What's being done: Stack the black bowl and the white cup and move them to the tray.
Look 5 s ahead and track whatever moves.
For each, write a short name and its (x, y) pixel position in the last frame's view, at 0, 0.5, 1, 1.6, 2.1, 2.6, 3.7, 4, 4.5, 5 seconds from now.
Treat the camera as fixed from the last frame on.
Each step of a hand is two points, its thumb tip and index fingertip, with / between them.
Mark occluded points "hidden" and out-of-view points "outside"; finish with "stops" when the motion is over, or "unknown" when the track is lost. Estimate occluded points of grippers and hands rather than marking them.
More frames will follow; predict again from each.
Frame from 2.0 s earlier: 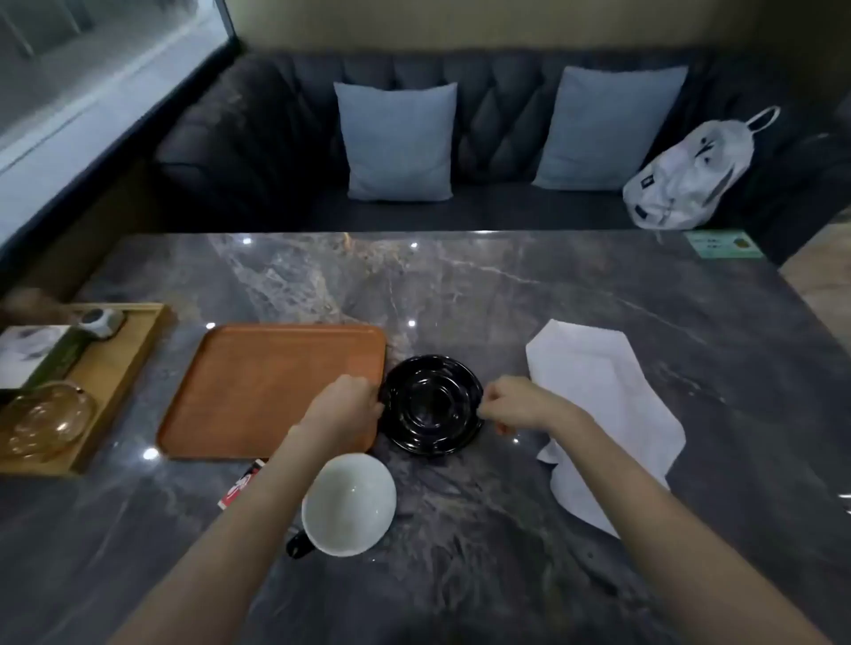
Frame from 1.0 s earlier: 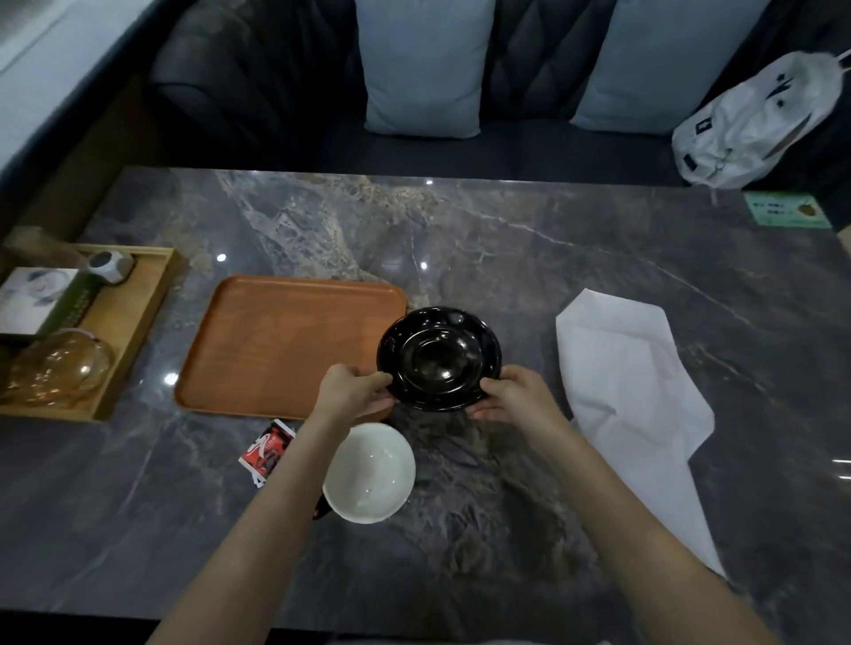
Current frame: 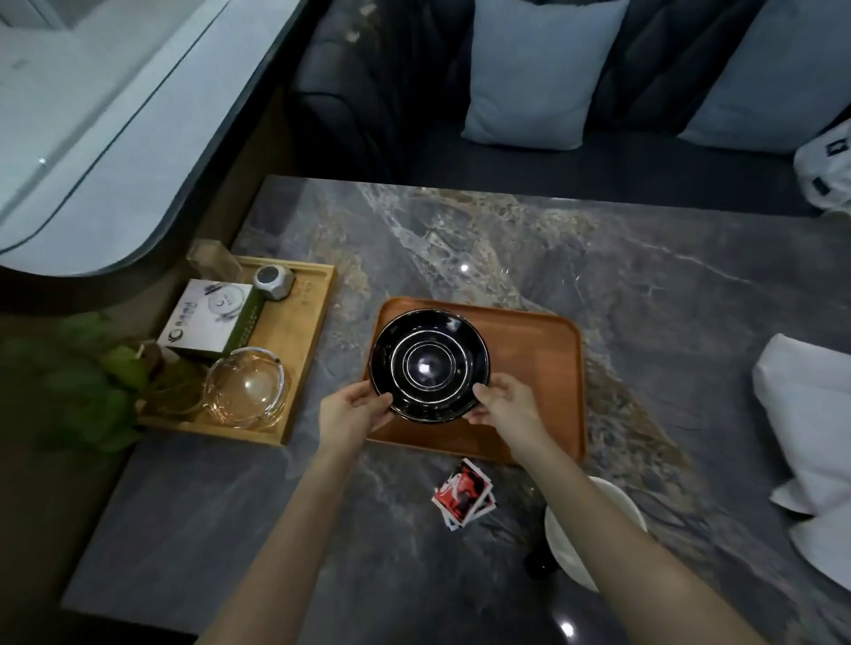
white cup with black exterior and handle: (594, 535) (594, 535) (594, 535) (594, 535) (592, 530) (588, 515) (424, 355) (420, 351) (417, 348) (414, 347)
left hand: (390, 400)/(379, 383) (383, 396)/(374, 390) (380, 387)/(359, 379) (542, 450)/(527, 454) (568, 599)/(544, 519) (536, 553)/(538, 534) (377, 381)/(379, 365) (372, 374)/(375, 359) (372, 374)/(373, 356) (393, 365)/(381, 354)
right hand: (473, 386)/(474, 381) (459, 381)/(458, 380) (465, 389)/(461, 392) (604, 433)/(593, 429) (620, 510)/(592, 481) (633, 499)/(595, 486) (459, 336)/(450, 331) (452, 332)/(444, 326) (448, 329)/(450, 327) (492, 365)/(480, 364)

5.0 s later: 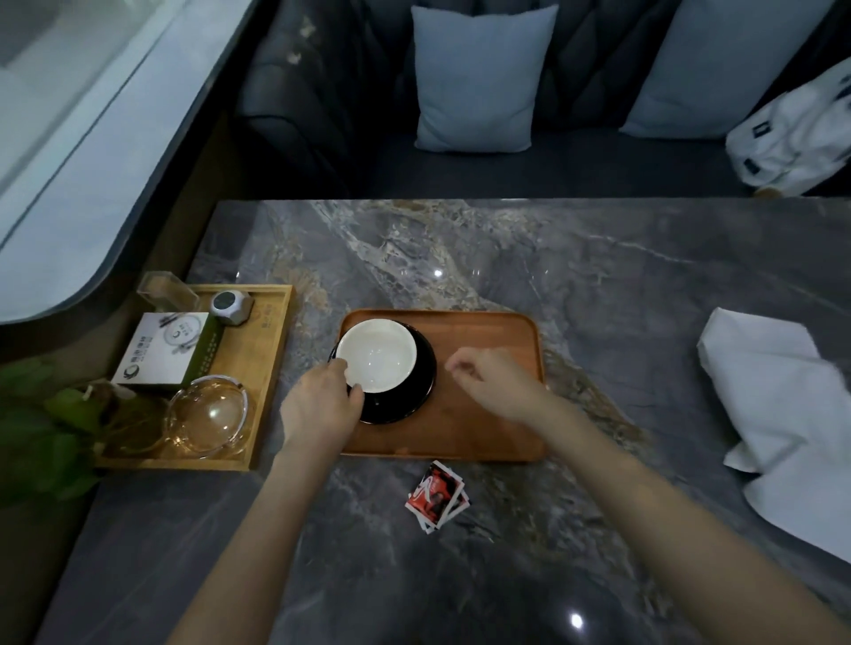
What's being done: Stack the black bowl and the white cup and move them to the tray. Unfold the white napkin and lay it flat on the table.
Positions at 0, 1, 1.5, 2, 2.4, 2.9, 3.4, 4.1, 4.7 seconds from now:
white cloth napkin: (787, 419) (711, 414) (695, 419) (626, 374) (608, 346) (665, 318) (678, 315) (662, 419) (632, 451)
left hand: (356, 377)/(345, 367) (817, 489)/(773, 439) (799, 428)/(785, 416) (724, 306)/(722, 316) (761, 285)/(712, 288) outside (809, 302)/outside outside (612, 328)/(612, 318)
right hand: (455, 366)/(444, 367) (805, 438)/(816, 413) (814, 387)/outside outside/(847, 331) (849, 335)/(808, 346) outside outside outside (801, 325)/(784, 337)

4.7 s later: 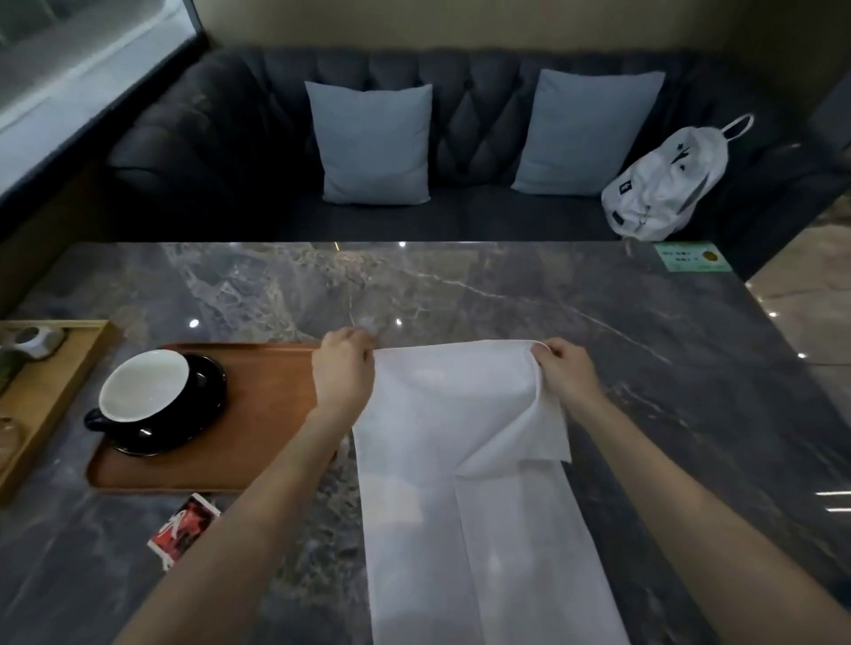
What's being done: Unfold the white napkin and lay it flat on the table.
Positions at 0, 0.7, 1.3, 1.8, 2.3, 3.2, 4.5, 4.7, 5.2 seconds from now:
white cloth napkin: (472, 485) (450, 471) (441, 487) (437, 481) (466, 489) (476, 486) (482, 483) stops
left hand: (363, 353)/(370, 344) (456, 438)/(443, 405) (481, 466)/(457, 422) (504, 462)/(497, 421) (492, 508)/(469, 459) (493, 515)/(468, 462) (485, 498)/(470, 449) (464, 479)/(450, 452) (485, 457)/(473, 422)
right hand: (535, 347)/(529, 359) (528, 321)/(533, 327) (566, 365)/(540, 382) (512, 422)/(510, 408) (627, 400)/(623, 372) (620, 462)/(636, 450) (529, 463)/(522, 440) (491, 473)/(495, 431) (492, 359)/(484, 345)

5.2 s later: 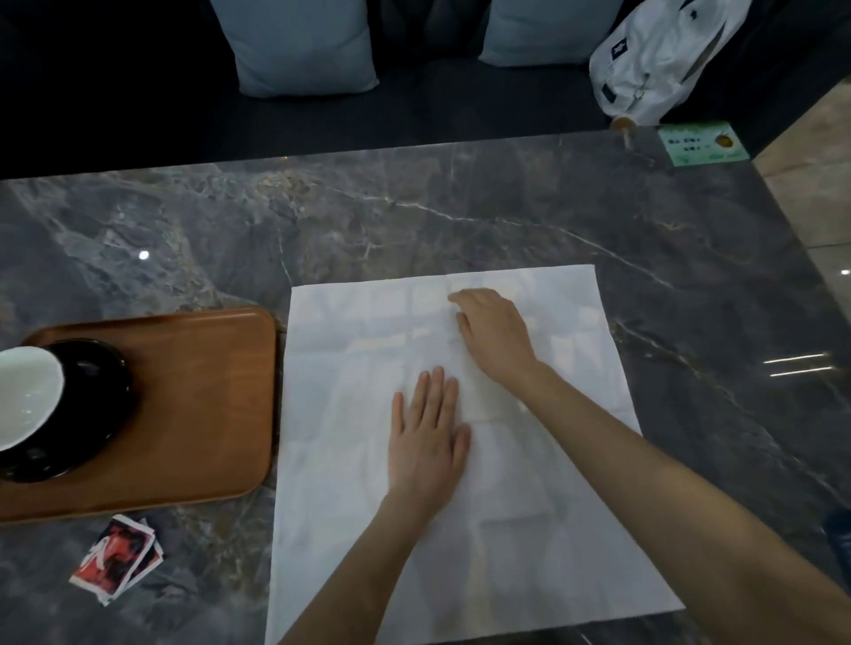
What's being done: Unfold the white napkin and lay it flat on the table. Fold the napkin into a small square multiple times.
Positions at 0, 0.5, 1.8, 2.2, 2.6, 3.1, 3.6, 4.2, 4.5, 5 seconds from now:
white cloth napkin: (459, 446) (461, 441) (479, 507) (478, 510) (477, 514) (477, 523) (477, 523) (466, 522) (458, 472) (465, 444)
left hand: (461, 424)/(446, 382) (463, 423)/(447, 378) (312, 588)/(328, 576) (267, 638)/(279, 611) outside/(276, 639) outside outside (449, 545)/(440, 493) (447, 492)/(437, 429) (469, 454)/(449, 403)
right hand: (464, 307)/(453, 289) (452, 290)/(446, 278) (516, 559)/(499, 552) (502, 590)/(483, 604) (475, 606)/(474, 618) (476, 612)/(475, 621) (465, 606)/(467, 623) (471, 621)/(462, 611) (484, 556)/(475, 540) (537, 510)/(525, 476)

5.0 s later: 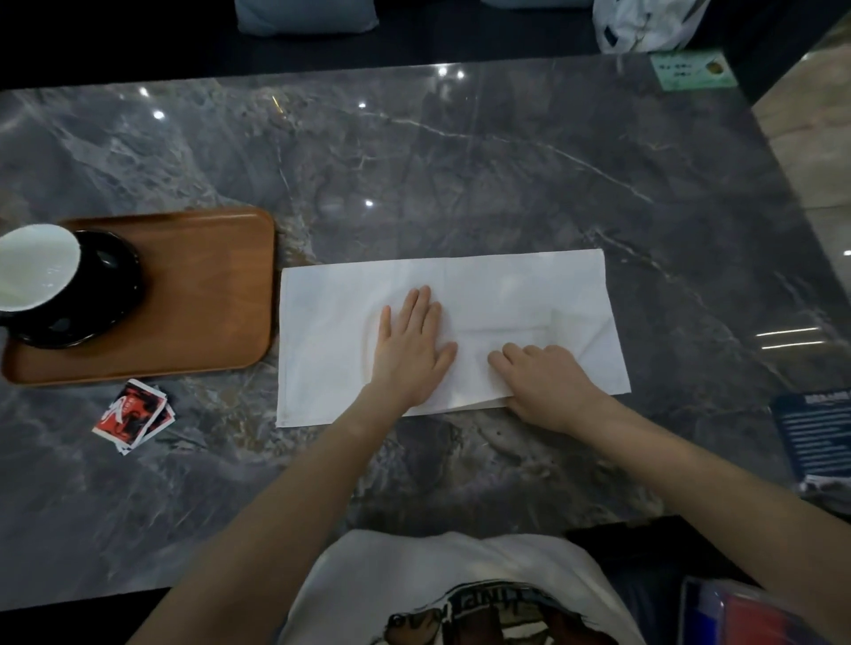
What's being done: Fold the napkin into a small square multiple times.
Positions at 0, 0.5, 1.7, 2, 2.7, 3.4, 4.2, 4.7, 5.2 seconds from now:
white cloth napkin: (449, 335) (442, 336) (451, 332) (451, 332) (451, 332) (451, 332) (446, 341) (419, 335) (377, 335)
left hand: (451, 338)/(435, 297) (463, 343)/(449, 297) (449, 301)/(441, 261) (360, 290)/(340, 256) (439, 309)/(429, 271) (441, 311)/(431, 271) (466, 353)/(453, 308) (465, 315)/(450, 283) (378, 332)/(378, 281)
right hand: (512, 387)/(502, 360) (613, 387)/(605, 387) (437, 286)/(437, 253) (436, 295)/(442, 260) (551, 274)/(570, 245) (561, 330)/(588, 299) (578, 321)/(587, 313) (519, 258)/(518, 237) (366, 247)/(362, 254)

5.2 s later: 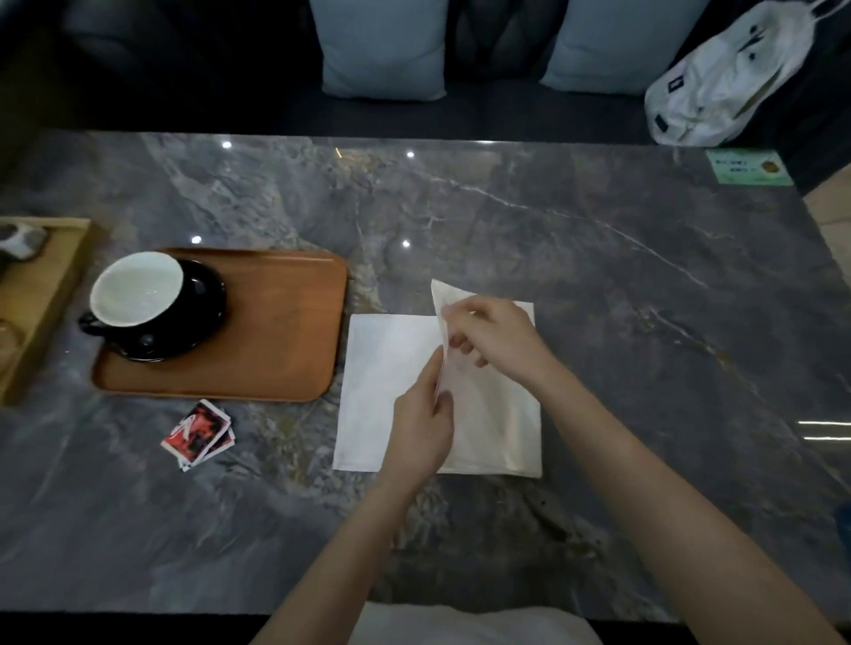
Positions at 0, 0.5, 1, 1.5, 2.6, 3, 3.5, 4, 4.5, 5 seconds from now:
white cloth napkin: (445, 392) (420, 396) (420, 388) (419, 390) (423, 390) (423, 390) (423, 390) (422, 392) (422, 399) (423, 402)
left hand: (444, 388)/(448, 340) (384, 402)/(387, 367) (354, 409)/(359, 395) (331, 431)/(335, 439) (409, 377)/(399, 342) (408, 380)/(395, 338) (394, 377)/(391, 352) (340, 443)/(335, 437) (346, 462)/(343, 471) (348, 457)/(340, 472)
right hand: (445, 309)/(438, 314) (375, 312)/(378, 318) (360, 311)/(375, 320) (359, 309)/(368, 319) (456, 359)/(479, 320) (395, 391)/(407, 361) (459, 429)/(472, 384) (461, 431)/(473, 380) (462, 431)/(472, 382) (354, 490)/(364, 469)

